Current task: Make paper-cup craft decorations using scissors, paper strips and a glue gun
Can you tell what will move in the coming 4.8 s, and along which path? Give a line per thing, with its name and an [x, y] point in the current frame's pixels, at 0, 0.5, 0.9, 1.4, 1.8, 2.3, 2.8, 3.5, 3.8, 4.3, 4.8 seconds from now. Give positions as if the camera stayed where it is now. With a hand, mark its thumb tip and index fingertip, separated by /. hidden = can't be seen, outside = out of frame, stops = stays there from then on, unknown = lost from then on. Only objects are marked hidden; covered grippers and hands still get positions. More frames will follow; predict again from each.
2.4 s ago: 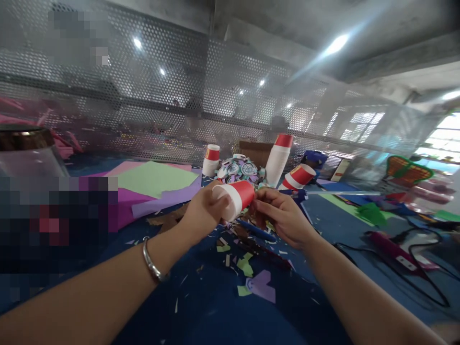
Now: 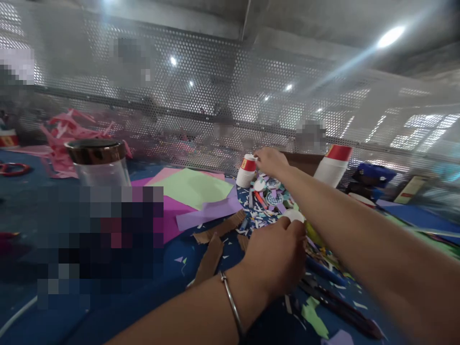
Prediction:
red and white paper cup: [250, 165] [250, 167] [254, 161] [265, 150] [279, 172] [312, 202] [283, 239] [272, 218] [276, 218] [277, 216] [277, 213]
red and white paper cup: hidden hidden hidden hidden [268, 182] [298, 206] [244, 193] [265, 186] [265, 204] [284, 227] [287, 239]
left hand: [300, 243]/[300, 237] [297, 241]/[298, 235] [297, 243]/[299, 235] [294, 240]/[297, 236] [278, 211]/[267, 178] [304, 232]/[299, 189] [261, 219]/[251, 200] [282, 207]/[257, 194] [278, 223]/[252, 198] [292, 253]/[272, 213] [301, 266]/[276, 230]

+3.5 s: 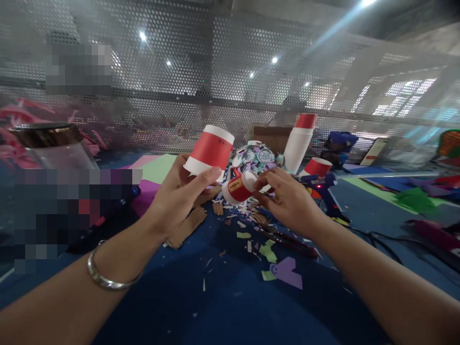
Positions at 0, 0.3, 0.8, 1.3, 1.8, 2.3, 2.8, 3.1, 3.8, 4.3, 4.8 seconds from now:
red and white paper cup: [239, 188] [245, 189] [247, 185] [249, 180] stops
red and white paper cup: [210, 153] [219, 171] [235, 188] [237, 198] [229, 201] [226, 195] [221, 195] [229, 200] [237, 189] [239, 179] [236, 171]
dark red-handled scissors: [290, 243] [290, 243] [290, 243] [290, 243] [290, 243] [281, 235] [284, 226] [275, 214] [265, 208] [258, 208] [248, 207]
left hand: [221, 168]/[208, 162] [226, 184]/[211, 169] [238, 206]/[227, 179] [243, 214]/[232, 193] [235, 219]/[225, 193] [237, 212]/[224, 191] [237, 204]/[224, 182] [245, 198]/[235, 186] [249, 203]/[236, 180] [239, 187]/[230, 177] [238, 187]/[220, 172]
right hand: [258, 192]/[258, 192] [260, 187]/[254, 182] [256, 194]/[258, 196] [259, 198]/[262, 203] [264, 216]/[269, 223] [281, 238]/[288, 239] [281, 220]/[290, 223] [272, 200]/[284, 210] [261, 191]/[267, 204] [254, 196]/[252, 197] [253, 197]/[252, 215]

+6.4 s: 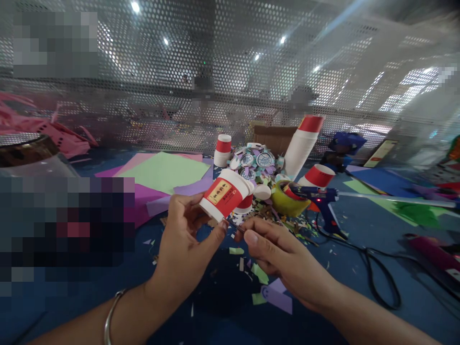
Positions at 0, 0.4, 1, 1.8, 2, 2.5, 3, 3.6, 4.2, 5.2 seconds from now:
red and white paper cup: [225, 196] [229, 200] [239, 204] [241, 205] [240, 205] [239, 205] [245, 203] [235, 195] [242, 205] [237, 200]
left hand: [227, 222]/[205, 202] [230, 227]/[217, 209] [235, 224]/[220, 214] [237, 228]/[224, 222] [235, 231]/[224, 217] [234, 235]/[229, 218] [237, 225]/[226, 203] [229, 210]/[222, 198] [239, 226]/[228, 214] [234, 221]/[218, 209]
right hand: [244, 228]/[244, 246] [243, 228]/[244, 246] [244, 225]/[239, 238] [245, 225]/[254, 250] [245, 228]/[253, 251] [246, 229]/[256, 252] [243, 227]/[250, 246] [245, 223]/[254, 244] [244, 226]/[253, 246] [244, 226]/[253, 248]

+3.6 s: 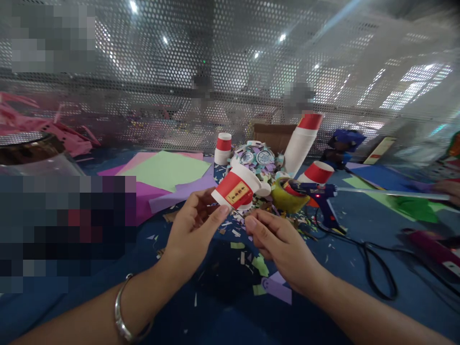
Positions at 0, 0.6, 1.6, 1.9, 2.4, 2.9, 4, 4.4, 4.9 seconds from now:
red and white paper cup: [236, 190] [243, 200] [238, 195] [238, 196] [242, 199] [243, 199] [241, 199] [244, 202] [245, 203]
dark red-handled scissors: [244, 217] [243, 223] [242, 221] [241, 221] [242, 224] [243, 225] [243, 225] [242, 228] [244, 229]
left hand: [230, 204]/[223, 194] [239, 220]/[229, 208] [235, 214]/[220, 204] [233, 212]/[221, 205] [238, 220]/[224, 208] [238, 226]/[222, 205] [237, 218]/[226, 214] [241, 225]/[230, 216] [238, 232]/[230, 216]
right hand: [246, 216]/[255, 237] [244, 219]/[254, 239] [245, 219]/[253, 241] [243, 219]/[253, 240] [244, 220]/[250, 240] [245, 220]/[253, 243] [244, 222]/[254, 243] [245, 224]/[253, 245] [246, 226]/[253, 248]

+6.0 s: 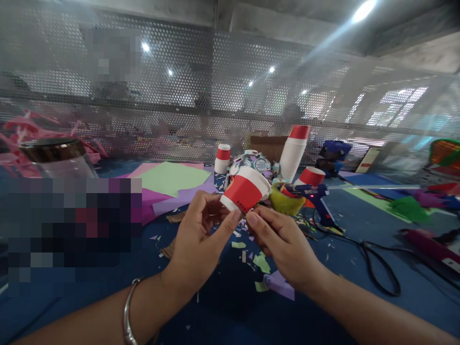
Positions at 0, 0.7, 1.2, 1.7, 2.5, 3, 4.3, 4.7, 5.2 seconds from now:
left hand: [240, 212]/[228, 206] [240, 218]/[228, 211] [240, 219]/[230, 211] [240, 206]/[228, 197] [244, 211]/[232, 204] [242, 209]/[227, 196] [241, 216]/[224, 199] [240, 210]/[221, 195] [241, 209]/[225, 204]

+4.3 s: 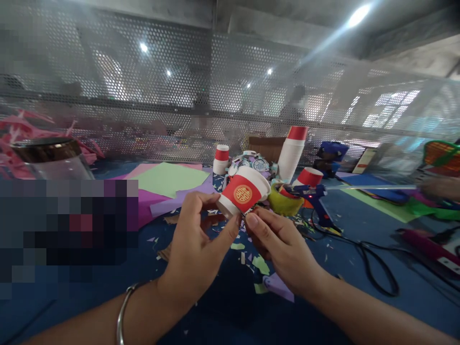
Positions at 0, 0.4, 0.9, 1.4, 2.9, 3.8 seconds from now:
red and white paper cup: [244, 192] [242, 188] [246, 192] [235, 189] [241, 209] [244, 223]
dark red-handled scissors: [244, 216] [244, 214] [243, 215] [241, 213] [241, 211] [260, 203]
white paper cup base: hidden hidden hidden hidden [222, 208] [214, 259]
left hand: [240, 217]/[223, 200] [239, 211]/[220, 195] [240, 209]/[224, 205] [239, 211]/[221, 205] [235, 212]/[217, 198] [244, 230]/[232, 219]
right hand: [247, 213]/[256, 237] [247, 213]/[257, 237] [245, 214]/[254, 235] [245, 213]/[255, 236] [245, 211]/[255, 234] [252, 204]/[255, 209]

